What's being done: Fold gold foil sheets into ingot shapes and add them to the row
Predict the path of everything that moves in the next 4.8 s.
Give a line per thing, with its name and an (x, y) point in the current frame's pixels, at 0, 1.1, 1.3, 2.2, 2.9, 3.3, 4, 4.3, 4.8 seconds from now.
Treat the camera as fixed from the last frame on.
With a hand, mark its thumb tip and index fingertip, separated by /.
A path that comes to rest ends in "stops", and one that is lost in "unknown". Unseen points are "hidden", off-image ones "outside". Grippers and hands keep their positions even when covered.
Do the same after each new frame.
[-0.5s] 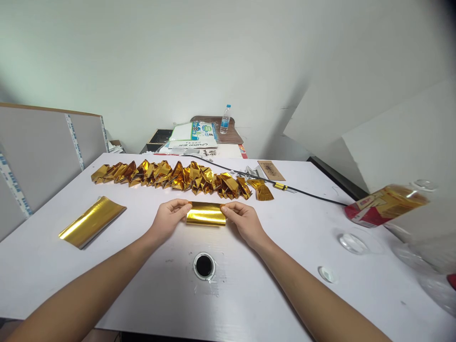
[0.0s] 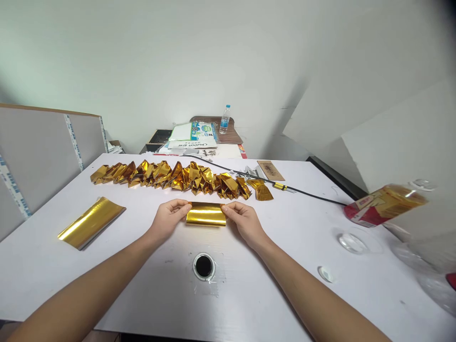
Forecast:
left hand: (193, 206)/(191, 207) (190, 212)/(190, 213) (191, 212)/(197, 210) (186, 229)/(203, 233) (183, 234)/(180, 235) (196, 227)/(199, 227) (195, 214)/(195, 212) (185, 219)/(194, 220) (193, 229)/(194, 234)
right hand: (222, 206)/(222, 213) (218, 211)/(221, 215) (219, 212)/(219, 208) (214, 235)/(208, 236) (213, 236)/(218, 231) (214, 225)/(210, 226) (218, 214)/(215, 214) (226, 220)/(217, 219) (217, 231)/(219, 233)

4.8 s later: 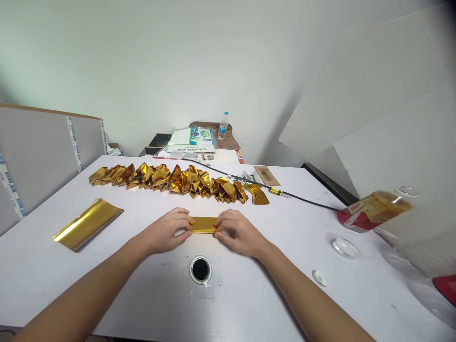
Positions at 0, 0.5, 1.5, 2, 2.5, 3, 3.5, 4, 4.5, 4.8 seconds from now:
left hand: (190, 232)/(192, 237) (191, 216)/(196, 218) (199, 238)/(204, 231) (199, 239)/(204, 230) (194, 235)/(199, 233) (189, 227)/(192, 222) (186, 231)/(191, 236) (190, 239)/(194, 239) (189, 228)/(185, 233) (187, 228)/(184, 233)
right hand: (214, 234)/(216, 236) (213, 218)/(210, 221) (210, 231)/(202, 228) (209, 234)/(200, 228) (211, 236)/(207, 232) (214, 228)/(213, 224) (218, 235)/(215, 237) (215, 241)/(216, 237) (214, 228)/(216, 232) (214, 229)/(217, 234)

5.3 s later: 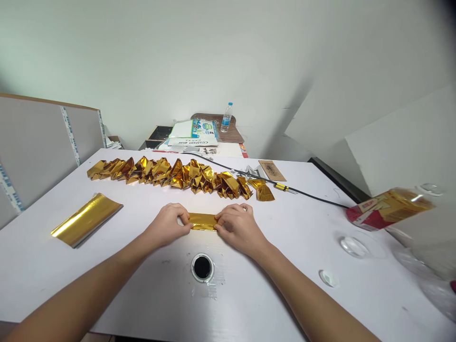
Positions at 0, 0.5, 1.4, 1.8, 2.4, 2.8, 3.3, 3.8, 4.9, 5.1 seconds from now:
left hand: (188, 225)/(187, 227) (182, 236)/(190, 236) (184, 229)/(195, 229) (193, 243)/(197, 237) (192, 235)/(199, 234) (195, 235)/(200, 236) (188, 239)/(197, 234) (192, 236)/(196, 236) (196, 232)/(207, 232) (201, 233)/(206, 233)
right hand: (217, 225)/(217, 228) (219, 236)/(214, 237) (220, 239)/(210, 229) (213, 231)/(215, 231) (216, 230)/(210, 228) (211, 235)/(209, 231) (214, 233)/(212, 237) (217, 230)/(214, 227) (204, 239)/(209, 231) (207, 231)/(208, 232)

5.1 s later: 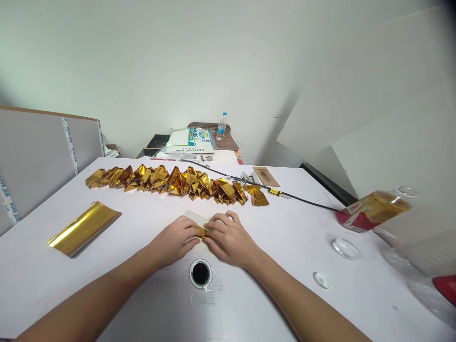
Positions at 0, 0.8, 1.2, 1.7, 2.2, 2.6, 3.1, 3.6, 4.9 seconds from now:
left hand: (199, 239)/(205, 239) (195, 234)/(195, 239) (193, 231)/(193, 237) (193, 232)/(192, 238) (194, 233)/(197, 234) (193, 236)/(203, 238) (199, 249)/(207, 241) (203, 248)/(208, 238) (201, 247)/(210, 237)
right hand: (205, 237)/(206, 238) (206, 234)/(208, 238) (204, 231)/(210, 236) (205, 238)/(201, 236) (207, 241)/(199, 238) (210, 243)/(202, 237) (213, 234)/(210, 231) (214, 234)/(207, 229) (210, 224)/(208, 222)

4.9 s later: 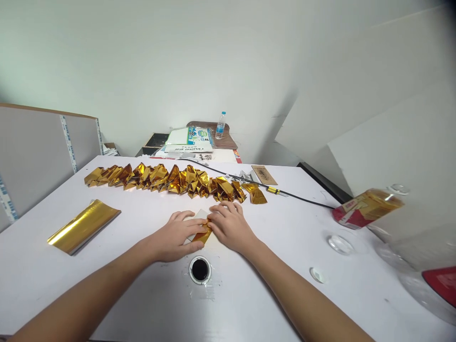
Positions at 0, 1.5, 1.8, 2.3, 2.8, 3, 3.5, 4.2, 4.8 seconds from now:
left hand: (200, 245)/(209, 235) (201, 240)/(200, 241) (198, 233)/(199, 235) (200, 236)/(204, 238) (199, 238)/(198, 239) (197, 238)/(197, 238) (193, 234)/(193, 236) (192, 234)/(191, 239) (190, 239)/(199, 240)
right hand: (209, 222)/(207, 220) (202, 249)/(203, 229) (204, 234)/(203, 234) (212, 223)/(206, 224) (211, 232)/(204, 230) (209, 233)/(203, 235) (209, 234)/(203, 232) (211, 235)/(201, 235) (210, 237)/(199, 236)

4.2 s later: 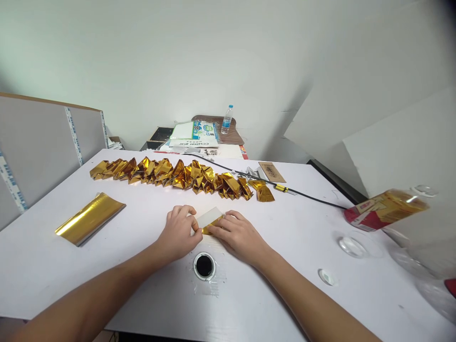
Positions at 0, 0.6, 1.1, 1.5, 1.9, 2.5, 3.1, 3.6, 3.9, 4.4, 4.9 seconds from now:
left hand: (197, 229)/(196, 234) (195, 234)/(204, 235) (195, 237)/(206, 239) (197, 239)/(205, 239) (200, 239)/(206, 240) (200, 240)/(205, 239) (202, 244)/(207, 236) (197, 244)/(199, 241) (198, 243)/(203, 239) (198, 235)/(205, 224) (198, 231)/(205, 223)
right hand: (216, 231)/(205, 230) (215, 233)/(203, 232) (214, 233)/(205, 230) (214, 234)/(205, 230) (215, 235)/(206, 233) (220, 242)/(208, 238) (221, 240)/(210, 240) (222, 240)/(213, 242) (217, 241)/(213, 243) (213, 239)/(219, 246) (209, 238)/(219, 242)

